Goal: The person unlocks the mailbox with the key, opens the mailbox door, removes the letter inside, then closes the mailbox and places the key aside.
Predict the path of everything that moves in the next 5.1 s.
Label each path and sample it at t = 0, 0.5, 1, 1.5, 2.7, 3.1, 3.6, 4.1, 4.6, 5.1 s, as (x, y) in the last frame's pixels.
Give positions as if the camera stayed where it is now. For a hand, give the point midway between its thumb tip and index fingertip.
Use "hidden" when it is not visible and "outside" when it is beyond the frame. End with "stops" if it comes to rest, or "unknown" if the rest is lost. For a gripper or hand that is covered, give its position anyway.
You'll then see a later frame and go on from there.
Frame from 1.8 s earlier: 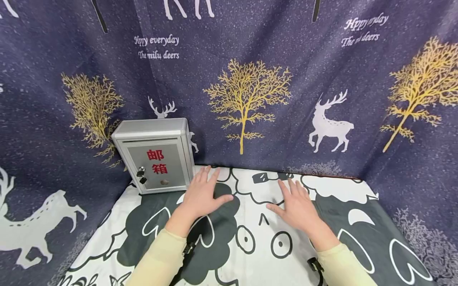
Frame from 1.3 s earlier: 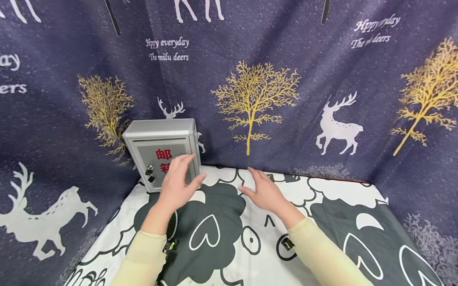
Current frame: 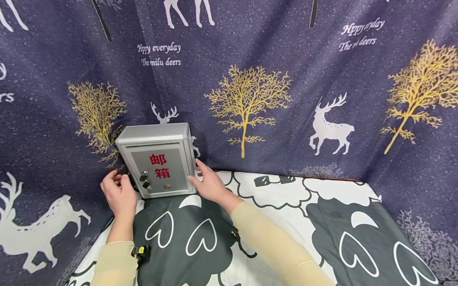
silver metal mailbox: (157, 161) (157, 161) (157, 161) (157, 160) (166, 161) (174, 159) (187, 158) (209, 161) (233, 165) (250, 166)
black-headed mailbox keys: (145, 180) (145, 180) (145, 180) (145, 180) (153, 180) (161, 180) (174, 178) (194, 181) (215, 185) (230, 185)
left hand: (116, 174) (128, 173) (128, 171) (127, 168) (136, 168) (143, 167) (158, 166) (177, 168) (200, 171) (215, 169)
right hand: (191, 168) (189, 166) (189, 164) (187, 158) (195, 159) (203, 158) (219, 160) (241, 166) (263, 171) (280, 173)

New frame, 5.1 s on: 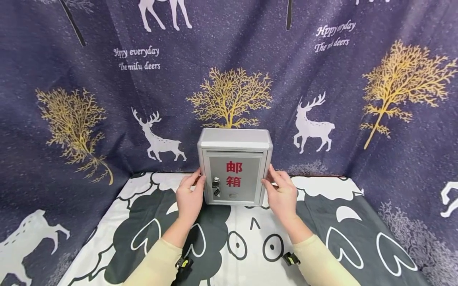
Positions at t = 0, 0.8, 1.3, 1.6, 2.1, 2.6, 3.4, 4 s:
silver metal mailbox: (235, 168) (243, 169) stops
left hand: (201, 173) (210, 174) stops
right hand: (265, 173) (273, 174) (273, 173) (275, 173) (250, 187) (227, 185) (220, 186) (222, 185)

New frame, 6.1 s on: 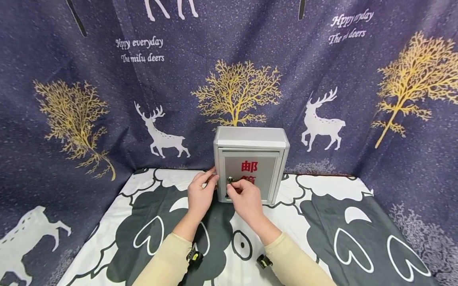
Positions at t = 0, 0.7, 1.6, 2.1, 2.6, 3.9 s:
black-headed mailbox keys: (230, 183) (231, 186) (237, 200) (243, 210) (252, 218) (275, 225)
right hand: (228, 187) (229, 192) (237, 206) (243, 211) (252, 219) (275, 226)

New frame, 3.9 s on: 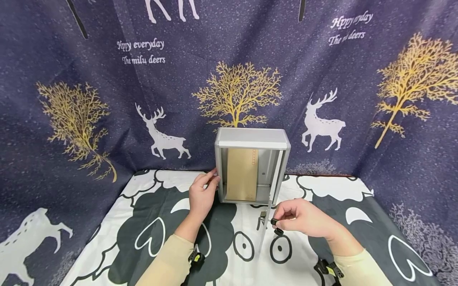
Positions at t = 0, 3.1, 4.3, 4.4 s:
black-headed mailbox keys: (276, 226) (307, 228) stops
left hand: (217, 174) (218, 176) (224, 176) (227, 177)
right hand: (277, 226) (304, 221) stops

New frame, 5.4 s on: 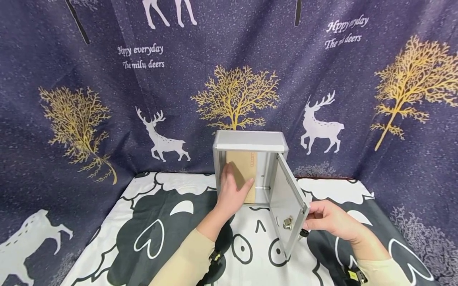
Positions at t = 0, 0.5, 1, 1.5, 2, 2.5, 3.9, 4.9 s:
brown paper envelope: (242, 175) (242, 174) (243, 176) (244, 177) (247, 177) (249, 177) (245, 189) (220, 178)
left hand: (240, 171) (234, 167) (233, 166) (235, 166) (237, 170) (238, 168) (232, 182) (206, 173)

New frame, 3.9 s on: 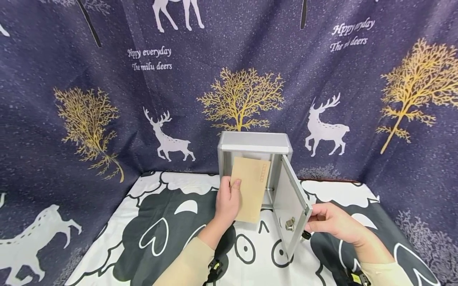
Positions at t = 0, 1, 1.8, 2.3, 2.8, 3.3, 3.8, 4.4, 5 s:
brown paper envelope: (249, 189) (225, 177) (195, 170) (187, 177) (182, 187) (182, 193) (182, 194) (182, 196) (182, 198)
left hand: (236, 182) (210, 172) (180, 165) (172, 173) (167, 181) (165, 186) (166, 186) (163, 187) (160, 181)

